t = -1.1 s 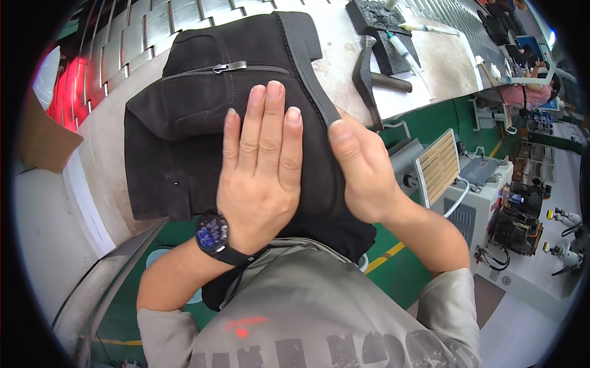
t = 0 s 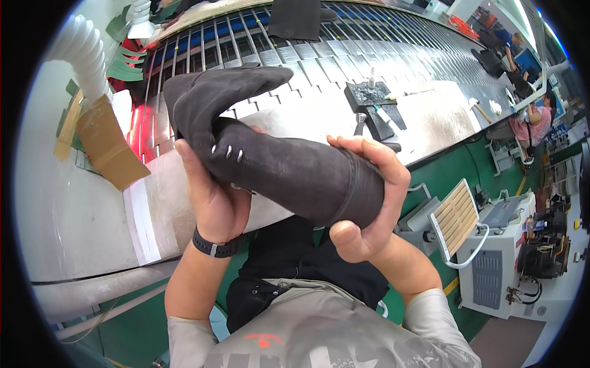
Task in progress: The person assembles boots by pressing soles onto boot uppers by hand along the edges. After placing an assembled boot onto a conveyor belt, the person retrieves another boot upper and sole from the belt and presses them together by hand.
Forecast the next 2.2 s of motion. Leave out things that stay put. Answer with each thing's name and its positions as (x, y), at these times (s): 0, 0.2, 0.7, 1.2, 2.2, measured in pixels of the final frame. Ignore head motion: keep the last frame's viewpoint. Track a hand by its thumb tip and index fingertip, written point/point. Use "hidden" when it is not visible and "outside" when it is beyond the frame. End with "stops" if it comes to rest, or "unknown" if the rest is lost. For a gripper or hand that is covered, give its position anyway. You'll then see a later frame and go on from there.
black suede tall boot: (258, 152) (275, 162) (335, 219) (327, 234) (306, 203)
left hand: (170, 147)/(226, 114) (184, 147)/(233, 117) (330, 294)/(317, 246) (279, 206)/(254, 127) (223, 159)/(231, 150)
right hand: (329, 232)/(367, 139) (327, 241)/(371, 164) (295, 277)/(286, 242) (290, 254)/(295, 226) (323, 284)/(305, 251)

